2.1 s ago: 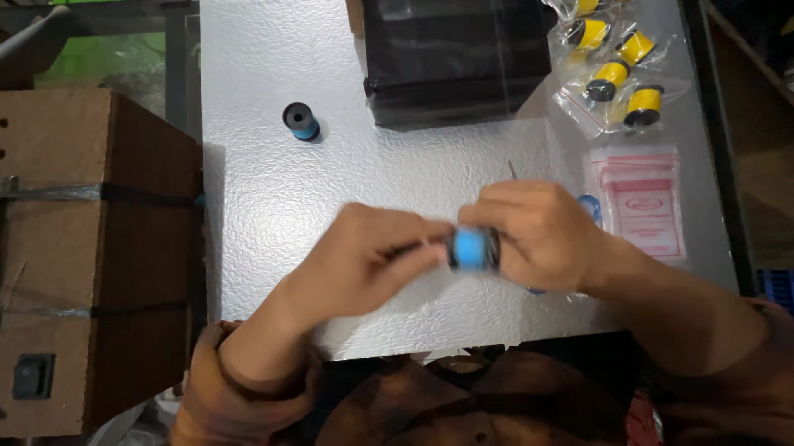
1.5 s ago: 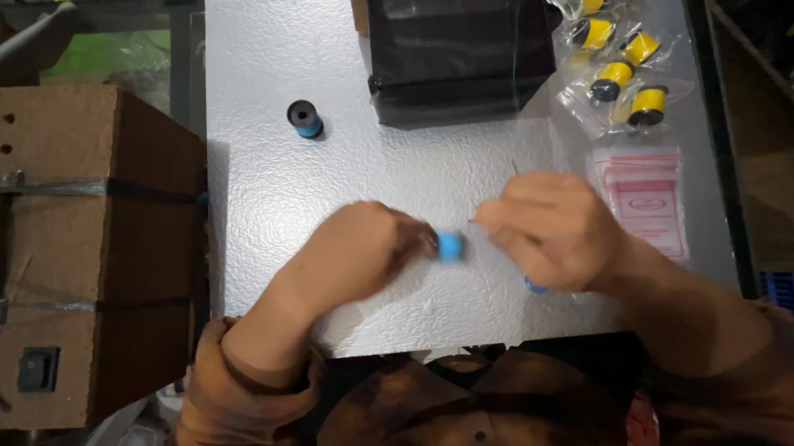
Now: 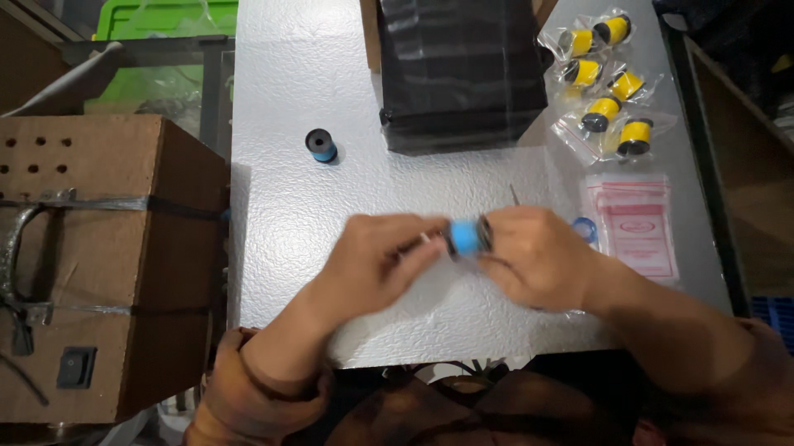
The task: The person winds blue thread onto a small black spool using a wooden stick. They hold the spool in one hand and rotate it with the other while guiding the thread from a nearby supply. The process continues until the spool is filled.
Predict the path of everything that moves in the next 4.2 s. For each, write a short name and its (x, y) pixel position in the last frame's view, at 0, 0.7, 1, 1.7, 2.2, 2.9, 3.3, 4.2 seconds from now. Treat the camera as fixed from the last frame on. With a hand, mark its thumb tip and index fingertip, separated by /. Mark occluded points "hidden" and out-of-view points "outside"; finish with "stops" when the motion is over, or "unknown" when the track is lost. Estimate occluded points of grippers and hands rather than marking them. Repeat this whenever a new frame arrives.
small black spool with blue thread: (468, 237) (481, 277) (457, 251) (448, 216) (458, 257) (450, 213) (443, 217) (458, 245)
left hand: (442, 247)/(453, 230) (460, 276)/(474, 262) (433, 258)/(436, 248) (432, 227)/(433, 213) (431, 266)/(442, 252) (432, 232)/(436, 216) (421, 233)/(424, 215) (434, 254)/(443, 239)
right hand: (473, 253)/(485, 260) (482, 227)/(480, 241) (486, 244)/(475, 254) (472, 252)/(475, 266) (482, 241)/(480, 252) (470, 257)/(470, 268) (473, 254)/(472, 263) (483, 245)/(473, 250)

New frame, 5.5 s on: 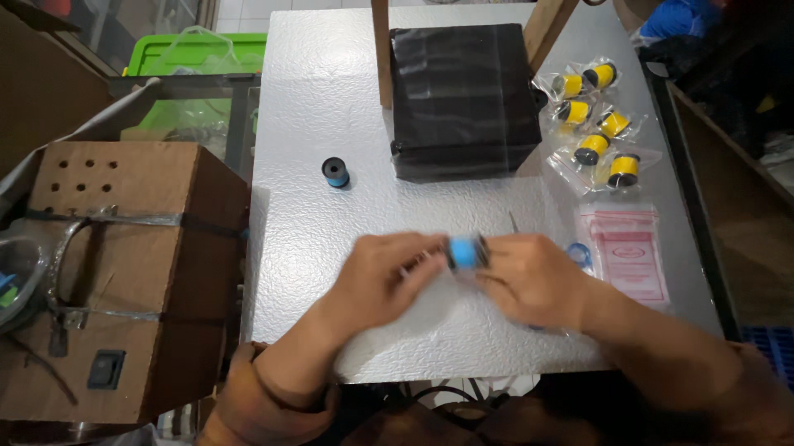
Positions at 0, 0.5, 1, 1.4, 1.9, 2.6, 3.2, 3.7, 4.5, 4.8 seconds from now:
small black spool with blue thread: (465, 253) (441, 231) (471, 299) (474, 307) (473, 275) (474, 309) (450, 235) (449, 260) (452, 265) (447, 238)
left hand: (444, 263)/(452, 246) (421, 245)/(425, 228) (452, 299)/(455, 290) (456, 305)/(461, 296) (452, 280)/(462, 265) (454, 312)/(463, 302) (429, 247)/(435, 227) (426, 269)/(430, 259) (429, 271)/(435, 263) (427, 250)/(432, 233)
right hand: (466, 274)/(462, 281) (476, 270)/(463, 277) (485, 254)/(468, 258) (488, 252)/(473, 256) (488, 258)/(468, 259) (487, 253)/(472, 261) (468, 277)/(459, 288) (479, 276)/(466, 285) (479, 265)/(474, 277) (469, 277)/(474, 293)

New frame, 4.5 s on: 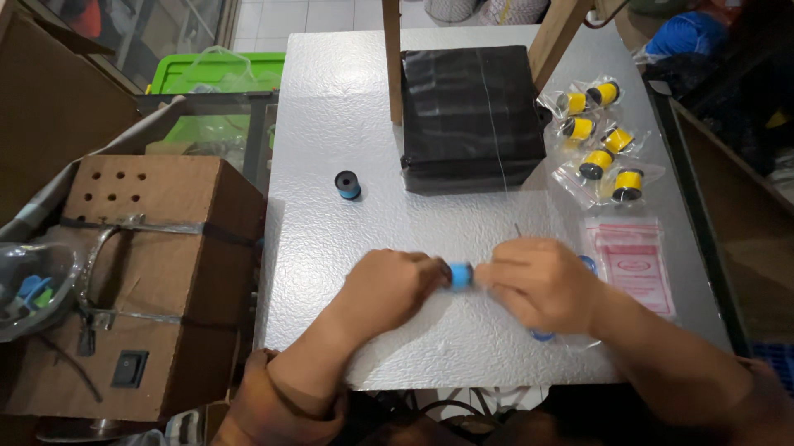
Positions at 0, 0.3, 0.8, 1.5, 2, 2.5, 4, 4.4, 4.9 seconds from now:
small black spool with blue thread: (459, 275) (454, 248) (457, 272) (464, 256) (457, 258) (475, 308) (464, 286) (468, 286) (486, 318)
left hand: (436, 280)/(442, 273) (434, 260)/(440, 244) (434, 279)/(436, 274) (444, 263)/(452, 246) (440, 270)/(442, 257) (459, 309)/(464, 301) (443, 292)/(444, 288) (448, 292)/(456, 283) (468, 316)/(477, 308)
right hand: (485, 275)/(480, 286) (475, 287)/(479, 302) (485, 281)/(476, 288) (473, 288)/(475, 299) (480, 289)/(470, 293) (489, 272)/(479, 279) (488, 278)/(483, 290) (487, 281)/(482, 293) (495, 264)/(487, 279)

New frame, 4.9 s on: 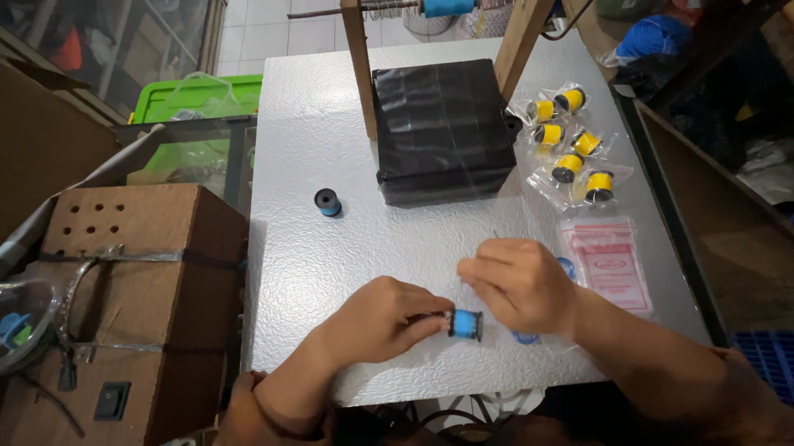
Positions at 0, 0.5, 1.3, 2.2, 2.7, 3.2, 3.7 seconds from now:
small black spool with blue thread: (465, 323) (457, 301) (443, 273) (437, 271) (452, 300) (459, 310) (447, 282)
left hand: (448, 323)/(456, 315) (445, 306)/(439, 311) (425, 283)/(434, 267) (420, 282)/(424, 269) (433, 305)/(438, 294) (441, 310)/(453, 296) (427, 289)/(438, 273)
right hand: (470, 270)/(464, 285) (471, 277)/(453, 289) (465, 281)/(463, 291) (457, 294)/(464, 311) (468, 279)/(465, 291) (463, 272)/(464, 288) (469, 285)/(471, 298)

